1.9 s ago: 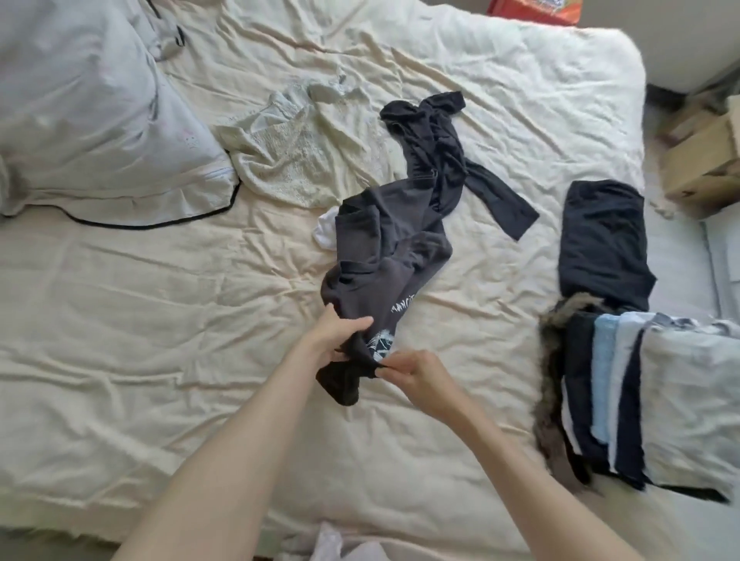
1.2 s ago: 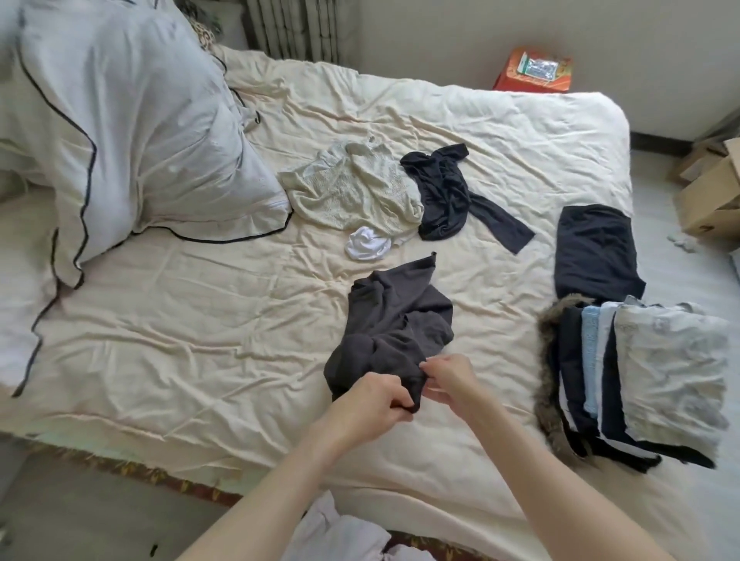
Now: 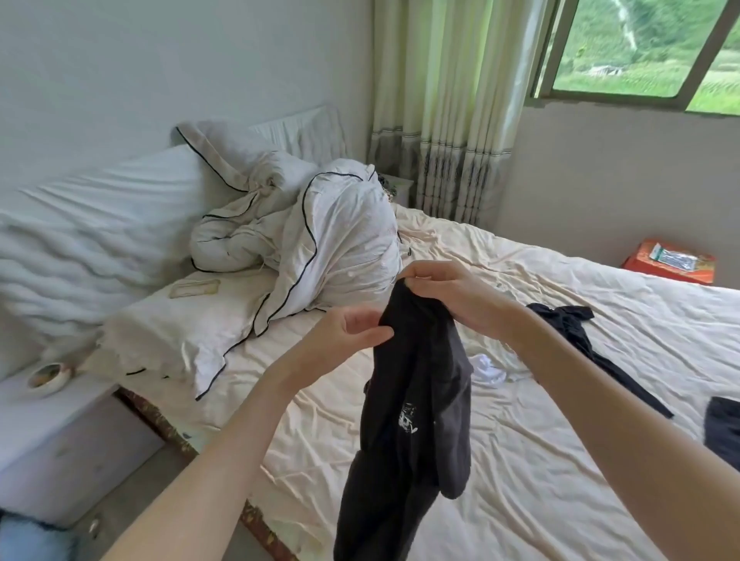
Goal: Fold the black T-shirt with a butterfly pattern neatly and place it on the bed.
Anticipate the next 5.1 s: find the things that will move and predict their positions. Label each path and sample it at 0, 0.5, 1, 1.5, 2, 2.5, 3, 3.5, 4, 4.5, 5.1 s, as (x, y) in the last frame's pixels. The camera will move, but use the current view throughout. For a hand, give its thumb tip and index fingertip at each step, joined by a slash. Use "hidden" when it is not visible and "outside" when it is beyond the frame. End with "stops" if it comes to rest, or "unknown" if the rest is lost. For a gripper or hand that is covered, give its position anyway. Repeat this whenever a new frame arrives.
black T-shirt with butterfly print: (410, 422) (342, 363) (368, 395) (364, 441) (328, 444) (357, 410) (344, 415) (335, 401) (326, 344) (316, 363) (300, 368)
left hand: (391, 331)/(405, 319) (305, 281)/(316, 280) (342, 379)/(366, 367) (347, 351)/(351, 349) (341, 342)/(340, 335) (323, 378)/(324, 379) (278, 325)/(278, 316) (244, 274)/(238, 285) (252, 229)/(243, 235) (222, 209)/(234, 193) (175, 220)/(172, 223)
right hand: (402, 283)/(395, 294) (371, 271)/(379, 309) (350, 270)/(387, 288) (393, 304)/(393, 309) (352, 337)/(344, 337) (408, 259)/(403, 260) (424, 275)/(435, 279) (424, 245)/(427, 252) (431, 181)/(423, 194) (419, 271)/(397, 240) (402, 239)/(409, 244)

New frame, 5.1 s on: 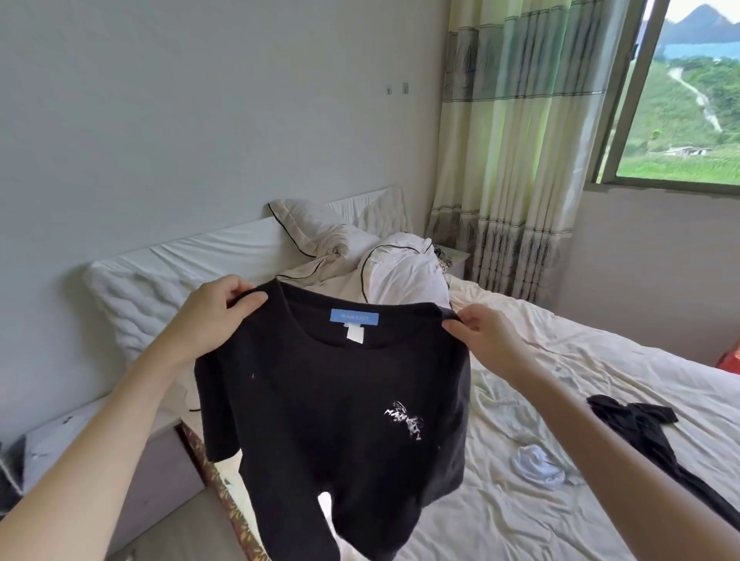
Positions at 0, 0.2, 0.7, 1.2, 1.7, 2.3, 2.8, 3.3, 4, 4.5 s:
black T-shirt with butterfly print: (341, 428) (343, 438) (328, 507) (329, 487) (342, 463) (351, 477) (348, 471) (341, 470) (326, 462) (311, 438)
left hand: (264, 292)/(261, 293) (259, 340)/(255, 341) (213, 360)/(223, 368) (272, 370)/(271, 377) (309, 378)/(308, 381) (316, 400)/(313, 395) (268, 430)/(267, 416) (260, 435)/(258, 436) (231, 418)/(230, 424) (268, 403)/(263, 403)
right hand: (443, 320)/(449, 325) (439, 326)/(455, 343) (452, 342)/(457, 356) (408, 348)/(414, 355) (391, 375)/(395, 378) (388, 394)/(392, 390) (307, 465)/(314, 451) (306, 470)/(315, 457) (273, 467)/(286, 458) (292, 463)/(299, 443)

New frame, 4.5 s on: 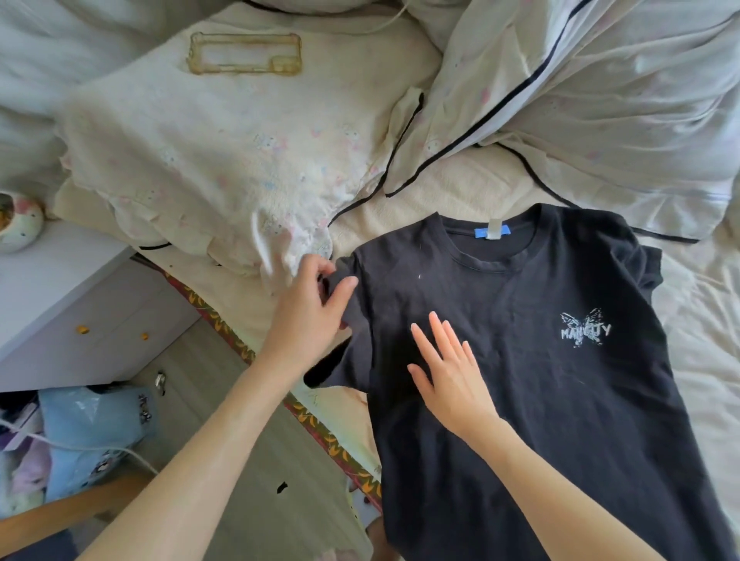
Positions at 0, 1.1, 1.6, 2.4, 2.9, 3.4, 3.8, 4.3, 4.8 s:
black T-shirt with butterfly print: (526, 393) (531, 401) (536, 405) (533, 409) (537, 402) (557, 405) (544, 411) (531, 386) (539, 377)
left hand: (353, 272)/(338, 269) (378, 372)/(368, 367) (378, 381)/(375, 378) (524, 381)/(514, 323) (522, 384)/(515, 323) (523, 382)/(511, 323) (500, 329)/(501, 317) (600, 238)/(581, 236) (605, 237)/(594, 224)
right hand: (411, 364)/(413, 321) (437, 382)/(429, 391) (448, 389)/(452, 384) (671, 333)/(664, 351) (651, 317)/(648, 321) outside (602, 390)/(589, 393) (633, 337)/(619, 342) (631, 337)/(617, 341)

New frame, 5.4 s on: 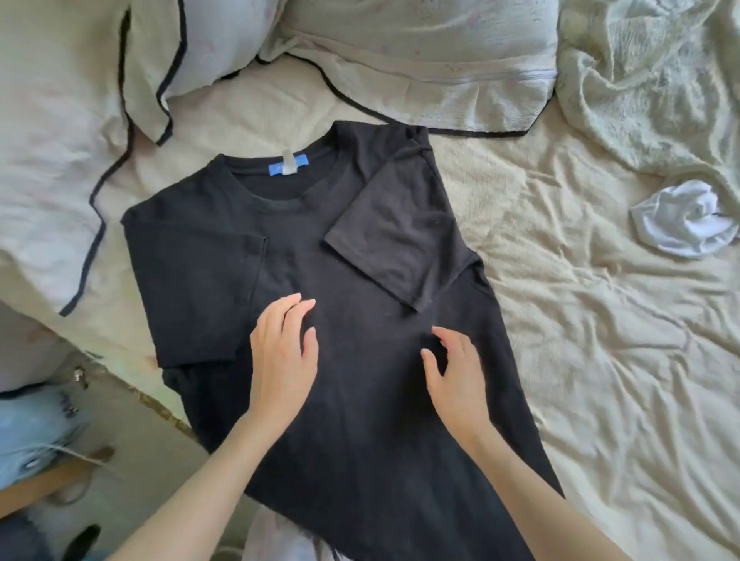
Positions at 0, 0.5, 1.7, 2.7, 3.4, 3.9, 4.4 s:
black T-shirt with butterfly print: (341, 341) (335, 354) (321, 421) (309, 278) (318, 275) (306, 262) (309, 253)
left hand: (307, 331)/(309, 303) (212, 436)/(202, 423) outside (138, 344)/(142, 345) (139, 221)/(127, 219) (73, 201)/(85, 206) (163, 257)/(127, 239)
right hand: (424, 352)/(431, 329) (443, 468)/(442, 433) (580, 482)/(581, 510) (484, 242)/(483, 253) (447, 163)/(455, 170) (462, 130)/(462, 134) (454, 176)/(469, 174)

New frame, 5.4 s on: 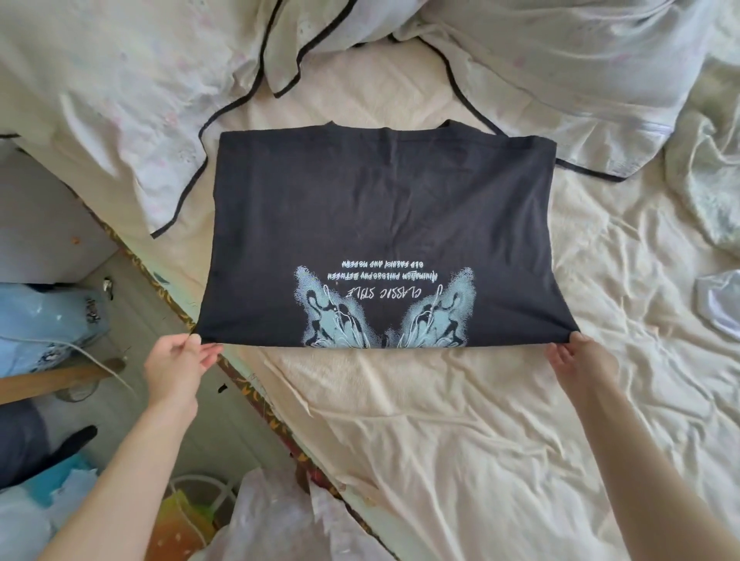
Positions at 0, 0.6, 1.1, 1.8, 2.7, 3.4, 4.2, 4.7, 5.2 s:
black T-shirt with butterfly print: (385, 241) (386, 239) (441, 236) (469, 239) (465, 257) (445, 327) (432, 307) (428, 313) (416, 481)
left hand: (194, 341)/(196, 334) (229, 331)/(233, 338) (378, 242)/(367, 234) (401, 319)/(388, 302) (385, 313)/(377, 333) (358, 321)/(361, 330) (365, 280)/(355, 299) (365, 282)/(360, 298) (344, 404)/(334, 387)
right hand: (570, 339)/(568, 332) (432, 321)/(441, 293) (473, 296)/(455, 294) (541, 303)/(541, 315) (520, 341)/(513, 343) (549, 363)/(537, 362) (455, 322)/(466, 292) (500, 319)/(506, 314) (517, 520)/(533, 490)

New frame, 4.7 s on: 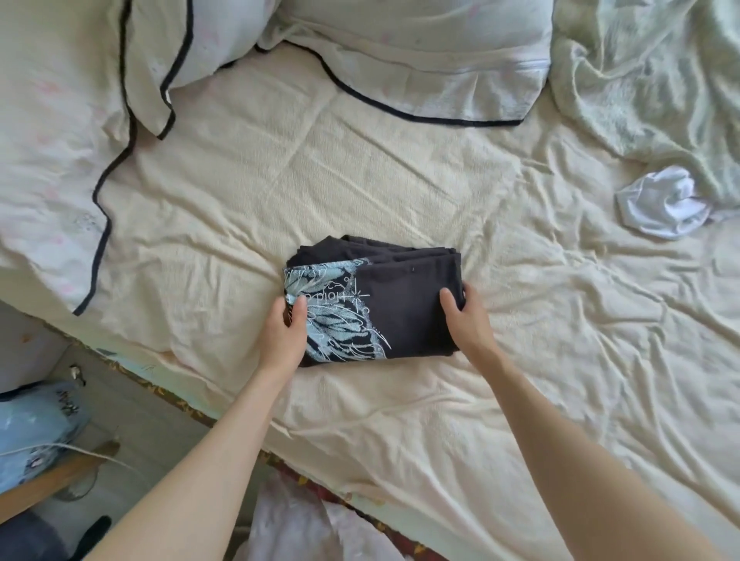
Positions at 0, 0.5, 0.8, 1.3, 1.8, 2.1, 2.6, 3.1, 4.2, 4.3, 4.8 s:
black T-shirt with butterfly print: (373, 303) (381, 473) outside outside hidden outside outside outside outside outside outside
left hand: (301, 293)/(303, 310) (282, 423)/(275, 408) outside unknown
right hand: (443, 288)/(451, 280) (490, 477)/(498, 443) outside outside unknown

